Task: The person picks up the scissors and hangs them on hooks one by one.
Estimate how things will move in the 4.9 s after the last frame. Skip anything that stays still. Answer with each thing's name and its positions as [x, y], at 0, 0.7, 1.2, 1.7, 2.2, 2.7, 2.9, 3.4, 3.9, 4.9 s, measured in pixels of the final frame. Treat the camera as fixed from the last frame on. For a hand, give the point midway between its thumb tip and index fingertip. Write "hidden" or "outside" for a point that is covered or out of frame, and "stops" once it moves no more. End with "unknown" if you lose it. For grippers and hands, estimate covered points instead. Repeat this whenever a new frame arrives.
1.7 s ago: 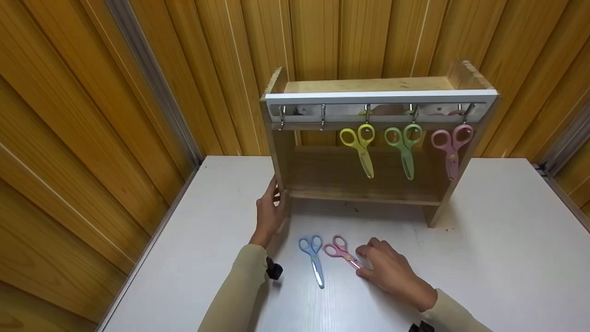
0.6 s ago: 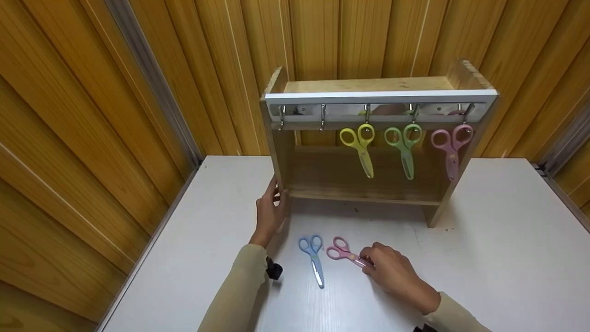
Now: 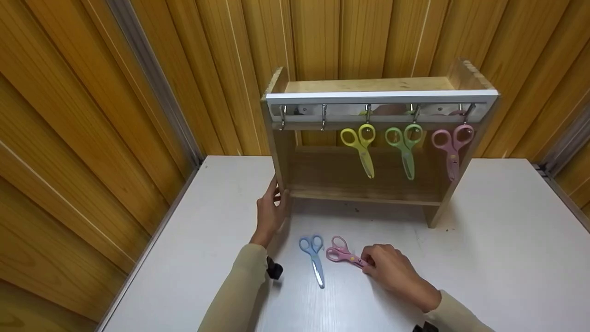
pink scissors: [348, 256] [347, 244] [337, 207] [329, 178] [320, 151] [317, 145] [319, 144] [318, 146] stops
right hand: [366, 270] [367, 255] [360, 221] [346, 194] [333, 174] [325, 169] [326, 168] [325, 168] [330, 169] [333, 173]

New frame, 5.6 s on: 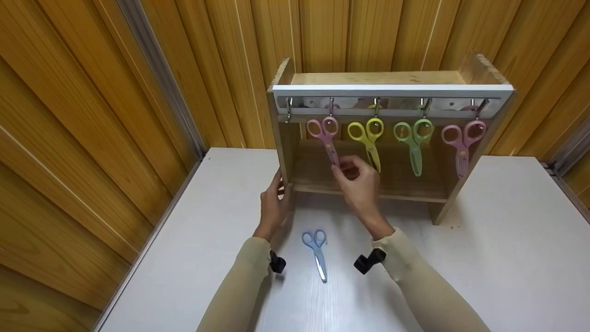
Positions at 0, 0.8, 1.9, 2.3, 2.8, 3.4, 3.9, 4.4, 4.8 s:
right hand: [339, 168] [339, 169] [330, 222] [323, 240] [322, 253] [337, 263] [340, 259] stops

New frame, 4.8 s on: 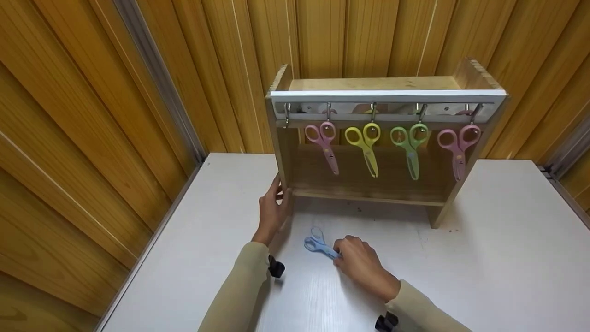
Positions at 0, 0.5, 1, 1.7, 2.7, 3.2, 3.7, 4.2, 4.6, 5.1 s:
blue scissors: [325, 249] [324, 239] [313, 210] [295, 171] [283, 149] [284, 149] stops
right hand: [341, 263] [343, 251] [331, 226] [309, 187] [292, 167] [294, 166] [296, 169] [301, 174] stops

